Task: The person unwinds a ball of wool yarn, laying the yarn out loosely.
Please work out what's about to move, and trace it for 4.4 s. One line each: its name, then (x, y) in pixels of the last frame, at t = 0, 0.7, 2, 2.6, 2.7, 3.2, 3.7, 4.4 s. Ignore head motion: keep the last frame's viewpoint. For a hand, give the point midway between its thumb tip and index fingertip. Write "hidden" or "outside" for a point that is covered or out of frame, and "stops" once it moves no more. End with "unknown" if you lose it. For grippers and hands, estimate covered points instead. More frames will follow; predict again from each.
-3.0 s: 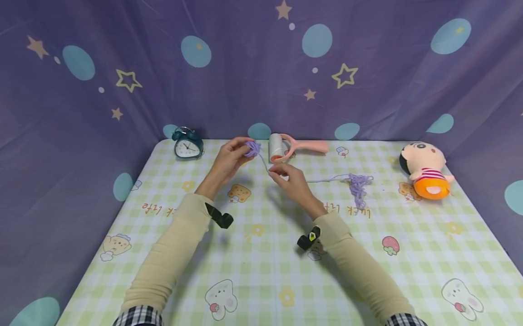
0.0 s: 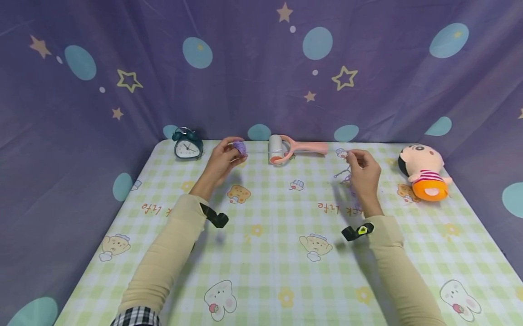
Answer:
right hand: (344, 152) (359, 154) (391, 151) (387, 159) (383, 164) (369, 179) (357, 162) (287, 167)

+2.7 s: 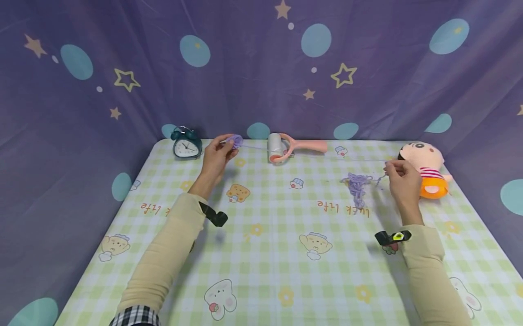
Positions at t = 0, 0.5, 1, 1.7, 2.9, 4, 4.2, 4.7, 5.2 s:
right hand: (383, 162) (369, 177) (357, 160) (286, 165) (295, 156) (335, 150) (341, 151) (358, 150) (373, 147)

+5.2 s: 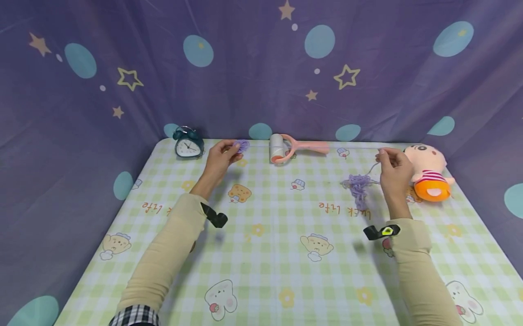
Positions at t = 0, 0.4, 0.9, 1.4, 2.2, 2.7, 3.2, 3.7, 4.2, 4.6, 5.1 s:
right hand: (376, 149) (386, 149) (392, 153) (373, 177) (365, 166) (316, 161) (280, 166) (261, 170) (285, 150) (305, 146) (322, 142)

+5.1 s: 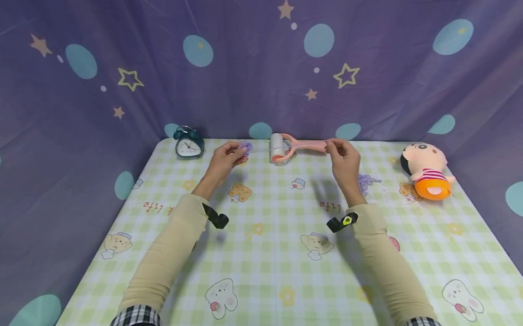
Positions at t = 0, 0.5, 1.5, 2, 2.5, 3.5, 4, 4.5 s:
right hand: (322, 141) (338, 135) (371, 143) (381, 144) (393, 142) (395, 152) (372, 176) (372, 163)

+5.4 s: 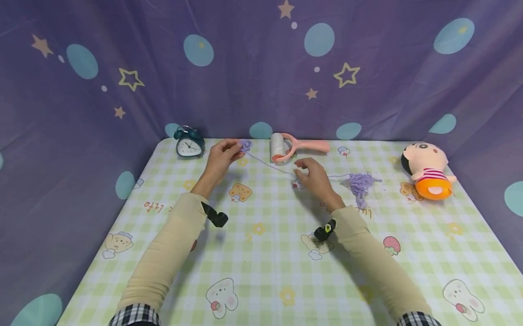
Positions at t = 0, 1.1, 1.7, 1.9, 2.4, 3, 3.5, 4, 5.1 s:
right hand: (289, 167) (269, 164) (290, 144) (300, 141) (320, 143) (341, 141) (367, 143) (377, 143) (405, 144)

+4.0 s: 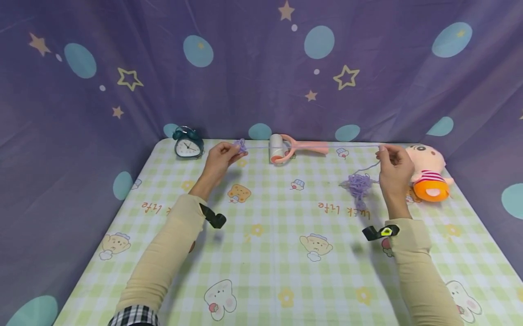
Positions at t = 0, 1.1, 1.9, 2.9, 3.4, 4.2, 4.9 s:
right hand: (376, 146) (403, 146) (387, 164) (365, 159) (316, 158) (261, 171) (293, 157)

